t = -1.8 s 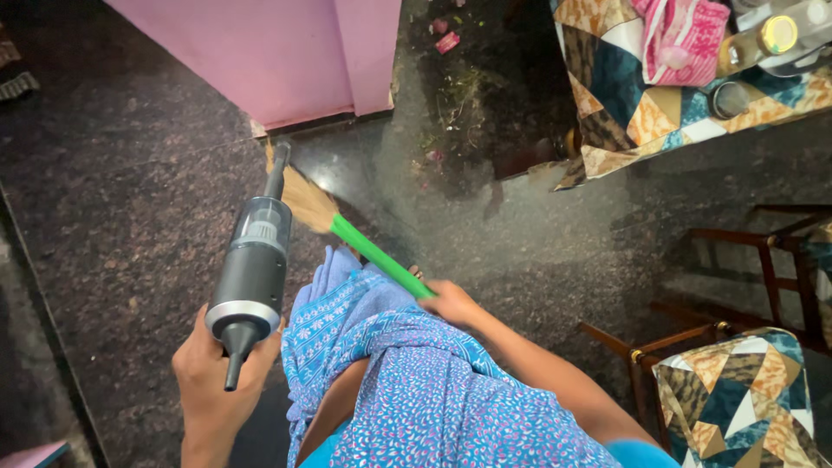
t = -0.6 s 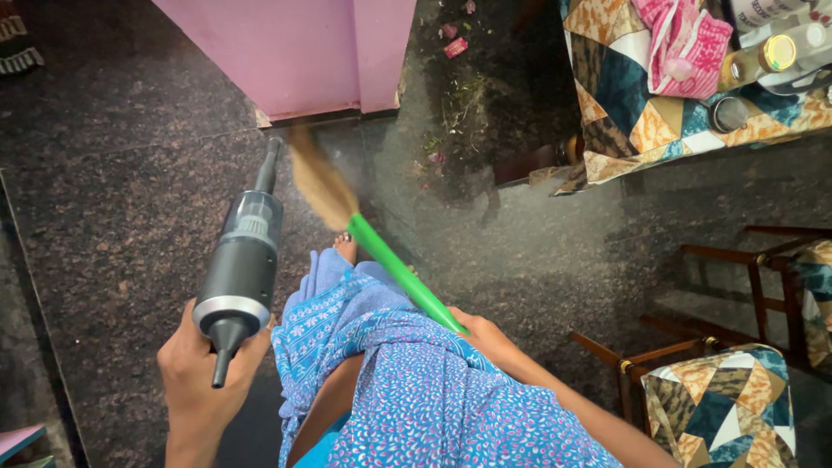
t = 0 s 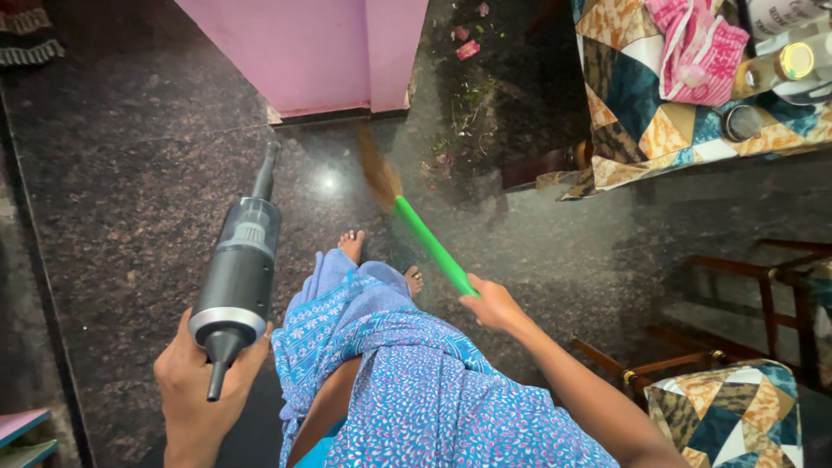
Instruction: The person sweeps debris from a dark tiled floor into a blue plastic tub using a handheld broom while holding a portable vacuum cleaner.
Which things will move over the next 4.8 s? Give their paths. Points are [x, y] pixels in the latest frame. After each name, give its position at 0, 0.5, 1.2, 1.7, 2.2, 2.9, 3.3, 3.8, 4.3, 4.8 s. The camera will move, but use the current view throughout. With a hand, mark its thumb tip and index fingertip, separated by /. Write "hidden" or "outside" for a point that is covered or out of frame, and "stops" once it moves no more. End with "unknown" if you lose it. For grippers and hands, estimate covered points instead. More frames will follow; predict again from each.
grey handheld vacuum cleaner: [243, 263] [270, 257] [339, 183] outside outside outside outside outside outside outside
grass broom with green handle: [412, 218] [429, 216] [466, 216] [478, 124] outside outside outside [460, 7] [509, 36] outside
left hand: [265, 329]/[227, 315] [286, 327]/[251, 308] [315, 244]/[309, 203] outside outside outside outside outside outside outside
right hand: [464, 300]/[465, 284] [473, 312]/[468, 295] [518, 343]/[522, 324] [515, 266]/[534, 252] [507, 95]/[518, 89] outside outside [530, 69]/[518, 49] [579, 144]/[579, 105] [438, 60]/[448, 60]

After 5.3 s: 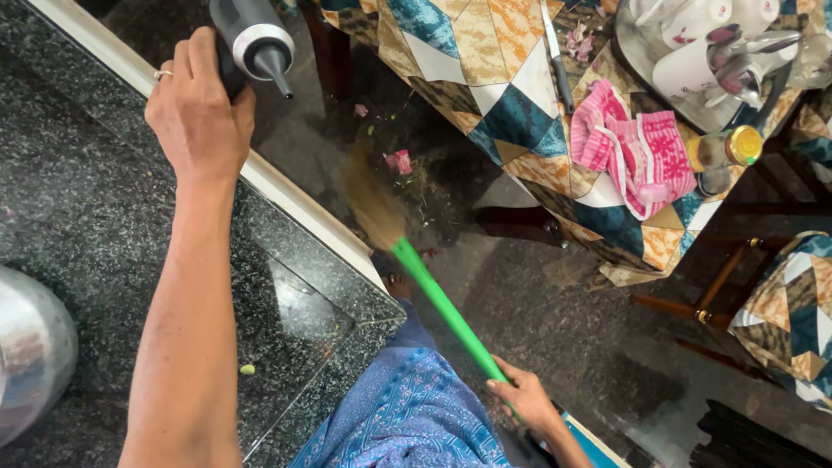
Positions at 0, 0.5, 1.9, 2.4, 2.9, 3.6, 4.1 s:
grey handheld vacuum cleaner: [252, 30] [252, 39] [273, 56] [235, 20] outside [235, 15] [235, 19]
grass broom with green handle: [411, 260] [383, 202] [418, 264] [385, 225] [330, 125] [404, 227] [416, 202]
pink and green vegetable scraps: [400, 164] [400, 164] [406, 199] [371, 211] stops
left hand: [244, 99]/[209, 43] [241, 101]/[208, 47] [241, 95]/[213, 51] [246, 86]/[189, 29] [242, 88]/[186, 28] [247, 89]/[192, 37] [229, 76]/[187, 34]
right hand: [488, 384]/[487, 357] [436, 290]/[431, 279] [482, 388]/[479, 368] [476, 344]/[474, 308] [368, 174]/[372, 154] [480, 269]/[476, 248] [514, 249]/[496, 221]

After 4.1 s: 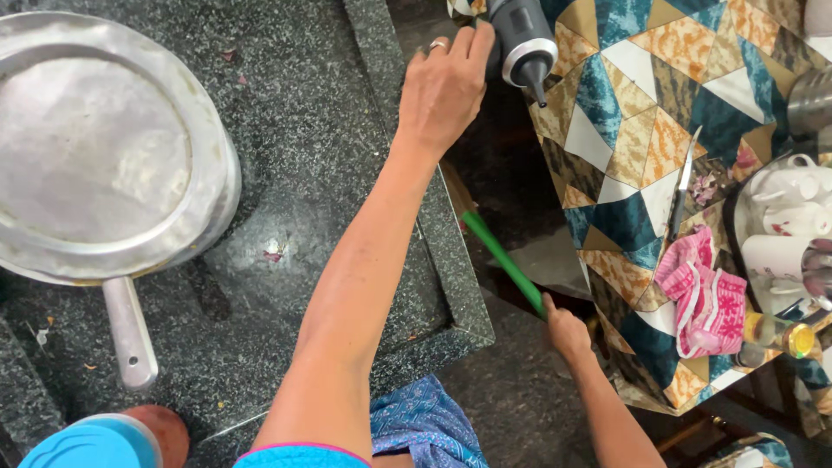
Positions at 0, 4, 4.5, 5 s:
grey handheld vacuum cleaner: [521, 35] [521, 93] [527, 45] [526, 38]
grass broom with green handle: [484, 237] [510, 184] [502, 162] [505, 243]
left hand: [473, 70]/[482, 25] [482, 88]/[475, 76] [480, 97]/[495, 38] [479, 99]/[497, 39]
right hand: [550, 322]/[546, 290] [488, 264]/[493, 256] [525, 214]/[527, 201] [572, 376]/[572, 327]

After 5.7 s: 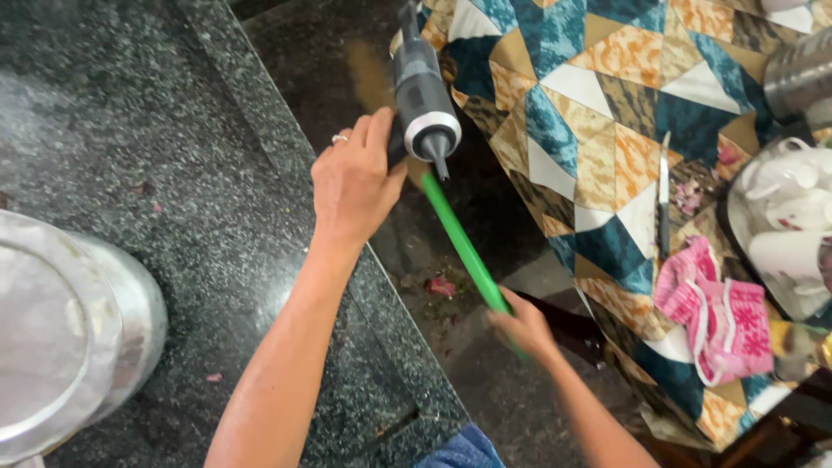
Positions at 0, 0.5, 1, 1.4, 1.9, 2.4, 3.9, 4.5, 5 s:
grey handheld vacuum cleaner: [421, 94] [417, 90] [425, 100] [424, 110] [424, 111] [423, 107] [422, 108] [421, 104] [423, 98]
grass broom with green handle: [438, 202] [350, 115] [470, 296] [490, 239] [509, 241] [509, 279] [483, 260] [483, 259] [410, 205]
right hand: [491, 315]/[491, 288] [415, 212]/[415, 200] [587, 388]/[559, 351] [545, 304]/[541, 283] [569, 331]/[562, 302] [584, 409]/[582, 363] [588, 365]/[569, 324] [596, 372]/[578, 324] [400, 193]/[404, 186]

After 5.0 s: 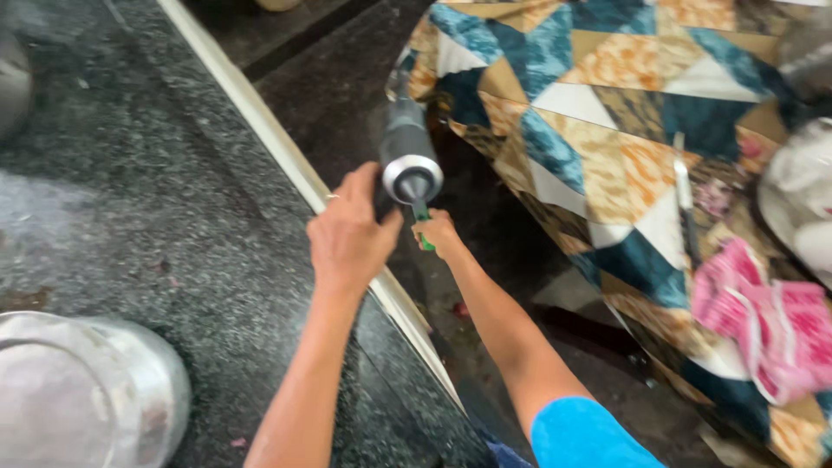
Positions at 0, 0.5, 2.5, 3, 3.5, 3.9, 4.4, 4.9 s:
grey handheld vacuum cleaner: [408, 143] [409, 146] hidden hidden [428, 199] [423, 195] [437, 239] outside
grass broom with green handle: [424, 234] [407, 220] [552, 263] [546, 322] [503, 209] [522, 323] [588, 356] [529, 398]
right hand: [412, 223]/[415, 215] [450, 245]/[438, 226] [565, 347]/[571, 326] [634, 450]/[631, 407] [533, 281]/[539, 261] [622, 448]/[614, 405] [596, 438]/[597, 426] outside

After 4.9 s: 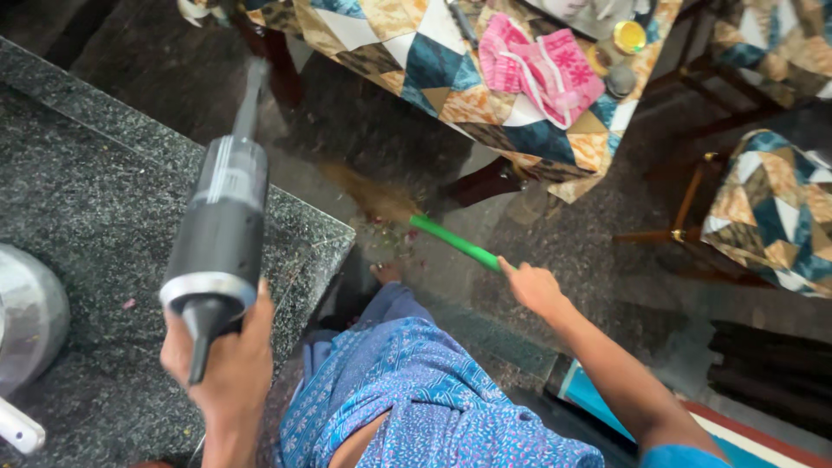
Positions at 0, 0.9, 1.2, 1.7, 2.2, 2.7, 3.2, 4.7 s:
grey handheld vacuum cleaner: [224, 221] [386, 366] [503, 362] [411, 404] [445, 442] outside [469, 467] [367, 351]
grass broom with green handle: [422, 224] [499, 285] [534, 304] [625, 328] [575, 242] [536, 310] [536, 325] [454, 220]
left hand: [261, 287]/[220, 280] [422, 419]/[394, 431] [533, 417]/[511, 431] [464, 440]/[441, 429] [497, 463]/[474, 452] outside outside [343, 423]/[331, 394]
right hand: [516, 280]/[501, 257] [577, 377]/[573, 345] [586, 384]/[586, 364] [637, 407]/[641, 407] [602, 300]/[602, 296] [596, 379]/[597, 368] [559, 377]/[564, 377] [525, 214]/[502, 208]

